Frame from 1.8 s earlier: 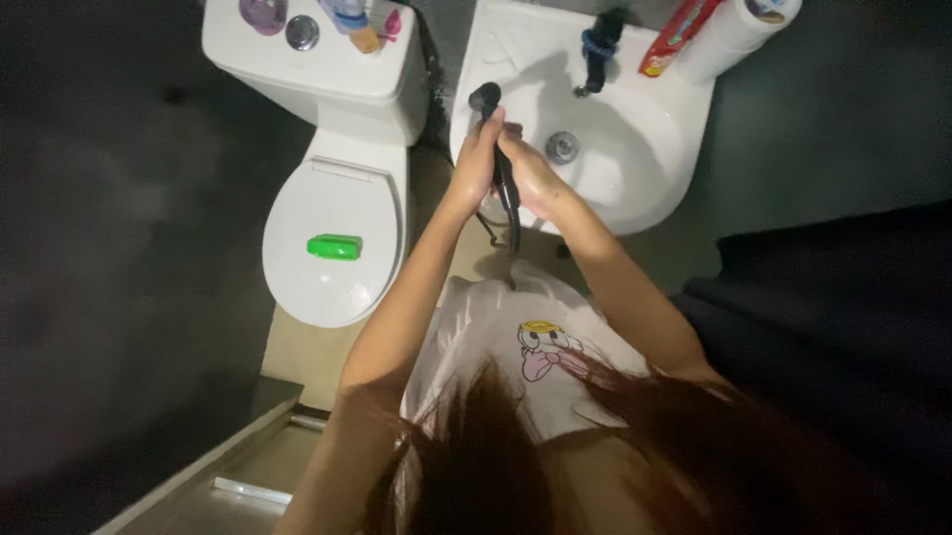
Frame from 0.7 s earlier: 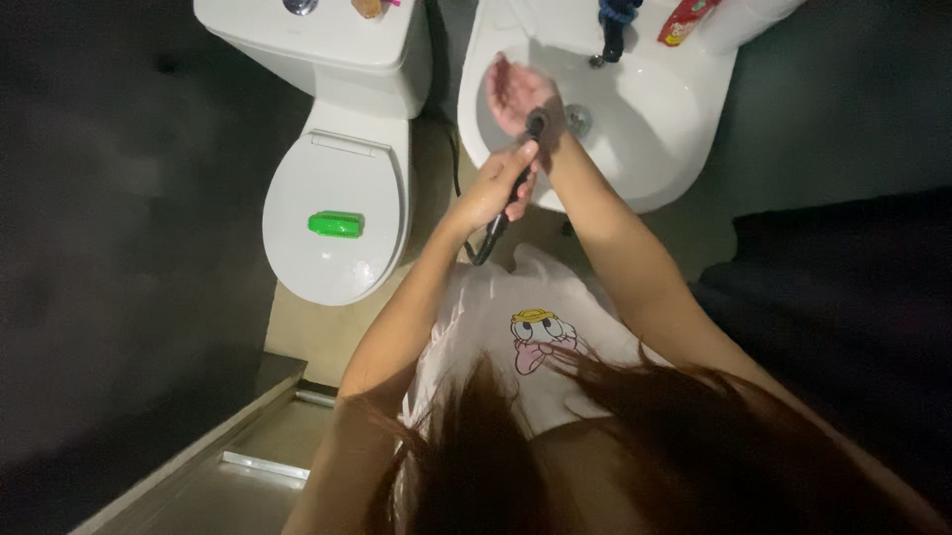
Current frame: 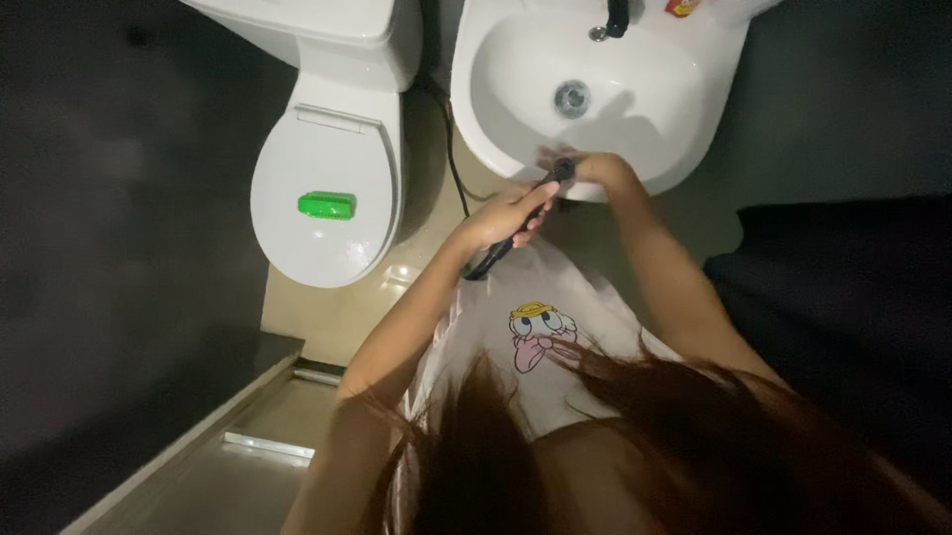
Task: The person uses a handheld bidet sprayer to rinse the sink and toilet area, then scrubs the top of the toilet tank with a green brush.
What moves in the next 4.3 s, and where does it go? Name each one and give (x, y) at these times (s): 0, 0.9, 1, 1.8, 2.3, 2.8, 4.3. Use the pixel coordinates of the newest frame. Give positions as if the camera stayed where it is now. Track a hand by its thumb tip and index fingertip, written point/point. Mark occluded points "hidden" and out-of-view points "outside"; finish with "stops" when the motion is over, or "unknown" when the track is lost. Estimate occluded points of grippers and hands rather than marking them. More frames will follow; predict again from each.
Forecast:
black handheld bidet sprayer: (538, 196) (476, 177) (473, 187) (680, 177) (699, 172) (536, 125) (596, 50)
left hand: (553, 186)/(541, 211) (495, 165)/(489, 193) (492, 172)/(486, 201) (705, 185)/(676, 198) (715, 187)/(699, 190) (554, 119)/(549, 142) (619, 44)/(610, 70)
right hand: (551, 160)/(560, 156) (442, 118)/(459, 64) (440, 114)/(464, 61) (681, 107)/(736, 74) (686, 81)/(732, 51) (486, 26)/outside outside

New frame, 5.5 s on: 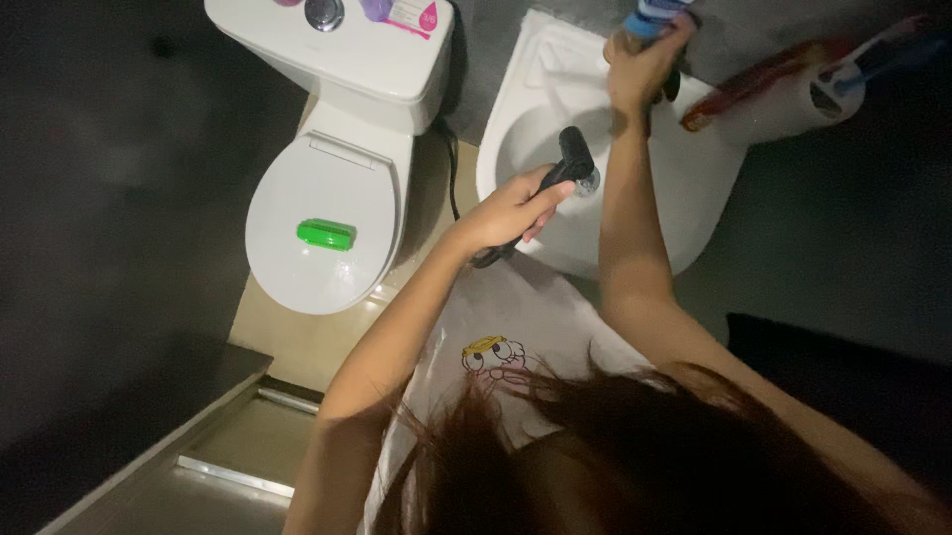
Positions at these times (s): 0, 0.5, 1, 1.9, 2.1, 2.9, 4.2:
black handheld bidet sprayer: (549, 186) (525, 183) (418, 203) (477, 169) (478, 173) (386, 219) (416, 270)
blue and white tube with orange cap: (653, 19) (642, 26) (582, 86) stops
purple bottle with white pump: (378, 9) (378, 9) (339, 20) (565, 41) (566, 44) (581, 96) (581, 96)
round purple jar: (286, 3) (286, 3) (286, 3) (286, 3) (286, 3) (276, 7) (413, 142)
left hand: (571, 186)/(556, 204) (542, 184)/(535, 202) (427, 193)/(429, 216) (494, 166)/(489, 185) (494, 172)/(494, 184) (391, 218)/(402, 226) (425, 271)/(428, 282)
right hand: (625, 32)/(675, 11) (634, 47)/(709, 44) (323, 15)/outside (579, 32)/(587, 18) (576, 33)/(591, 10) (299, 40)/outside (440, 105)/(397, 129)

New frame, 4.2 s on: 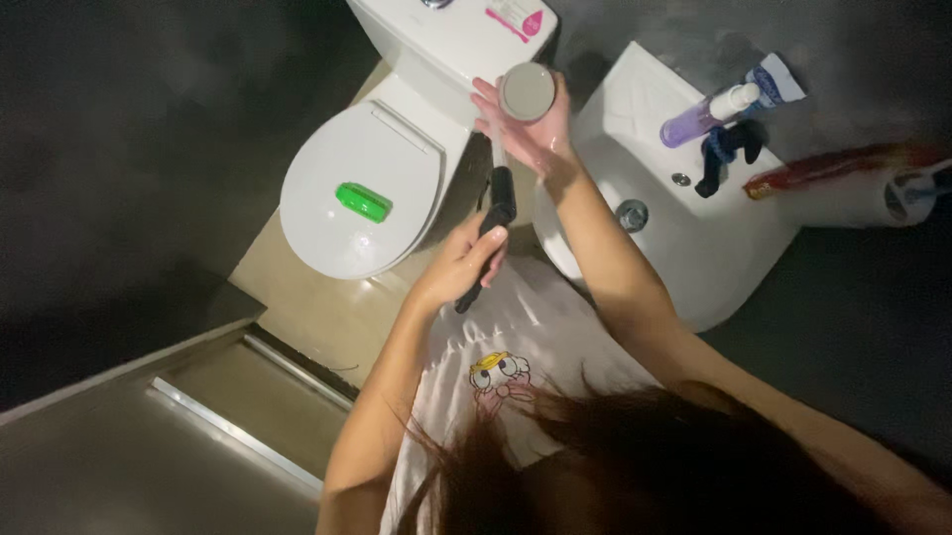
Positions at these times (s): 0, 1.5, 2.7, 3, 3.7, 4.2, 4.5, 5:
black handheld bidet sprayer: (492, 227) (500, 220) (488, 258) (480, 223) (578, 101) (642, 27) outside outside
round purple jar: (527, 94) (641, 57) outside stops
left hand: (503, 230)/(499, 243) (510, 221)/(513, 231) (492, 241)/(503, 242) (483, 228)/(496, 220) (498, 71)/(519, 66) outside outside (596, 23)/(588, 15)
right hand: (548, 65)/(495, 78) (602, 58)/(663, 13) (498, 229)/(473, 240) (494, 189)/(471, 208) (616, 67)/(563, 93) (693, 2)/(620, 38) outside outside

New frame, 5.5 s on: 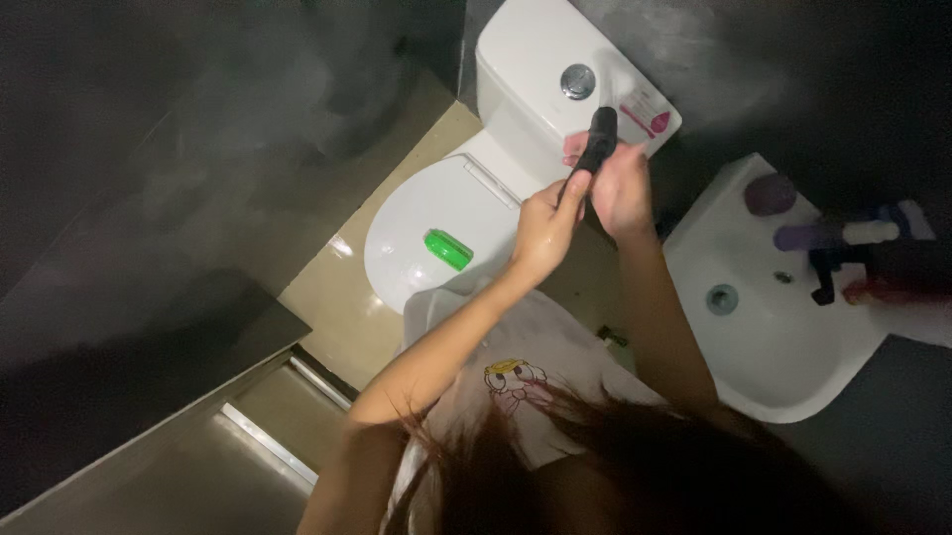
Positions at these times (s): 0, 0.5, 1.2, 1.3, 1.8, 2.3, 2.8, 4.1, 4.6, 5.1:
black handheld bidet sprayer: (589, 160) (600, 181) (613, 140) (622, 134) (642, 137) (643, 125) (492, 301) (339, 349) (373, 312) (430, 286)
green scrub brush: (449, 250) (449, 250) (449, 250) (449, 250) (449, 250) (449, 250) (449, 250) (449, 250) (342, 303) (345, 285)
left hand: (581, 178)/(579, 216) (599, 203)/(589, 226) (575, 175)/(588, 150) (541, 141)/(583, 167) (507, 84)/(524, 83) (513, 93)/(519, 81) (294, 62)/(291, 33) (265, 308)/(274, 305) (357, 307)/(341, 315) (354, 286)/(344, 278)
right hand: (634, 138)/(583, 142) (635, 109)/(598, 96) (641, 132)/(588, 138) (654, 144)/(590, 141) (683, 139)/(602, 129) (693, 130)/(598, 115) (494, 336)/(450, 292) (332, 350)/(331, 351) (370, 307)/(365, 316) (433, 267)/(419, 277)

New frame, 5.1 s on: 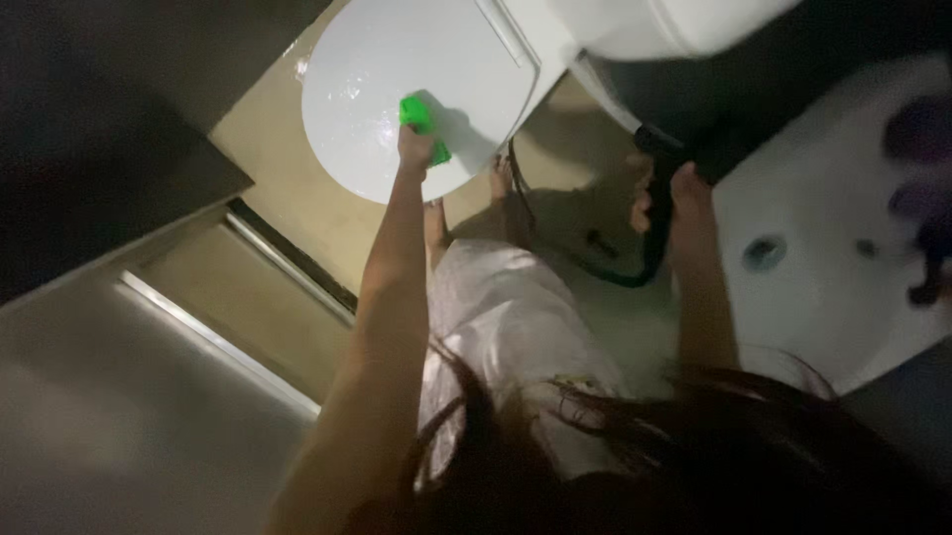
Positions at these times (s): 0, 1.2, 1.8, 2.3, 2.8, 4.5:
black handheld bidet sprayer: (660, 190) (539, 228) (544, 213) (569, 198) (583, 200) (605, 176)
green scrub brush: (422, 128) (484, 210) (497, 199) (506, 201) (525, 183) hidden
left hand: (437, 130)/(419, 116) (484, 196)/(465, 166) (489, 191)/(471, 177) (498, 188)/(482, 176) (511, 170)/(499, 157) unknown
right hand: (686, 163)/(630, 167) (530, 227)/(534, 229) (540, 205)/(543, 208) (562, 189)/(563, 191) (575, 195)/(578, 197) (595, 174)/(590, 192)

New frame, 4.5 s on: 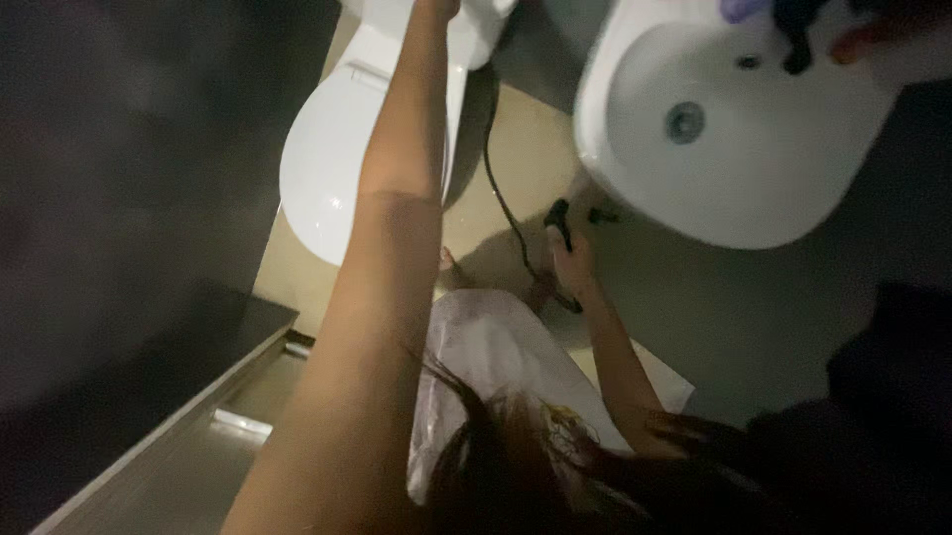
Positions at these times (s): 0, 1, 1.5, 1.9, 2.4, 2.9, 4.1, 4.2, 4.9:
black handheld bidet sprayer: (561, 230) (515, 397) (531, 445) (526, 407) (589, 320) (626, 290) (561, 299) (560, 299) (595, 308)
white toilet lid: (339, 166) (377, 243) (385, 235) (387, 209) (375, 186) (397, 165) (384, 183) (384, 178) (383, 96)
right hand: (551, 234)/(555, 249) (522, 410)/(498, 403) (520, 445)/(498, 440) (518, 400)/(490, 393) (591, 294)/(557, 299) (641, 275)/(585, 259) (563, 309)/(537, 297) (559, 303)/(538, 296) (598, 316)/(568, 298)

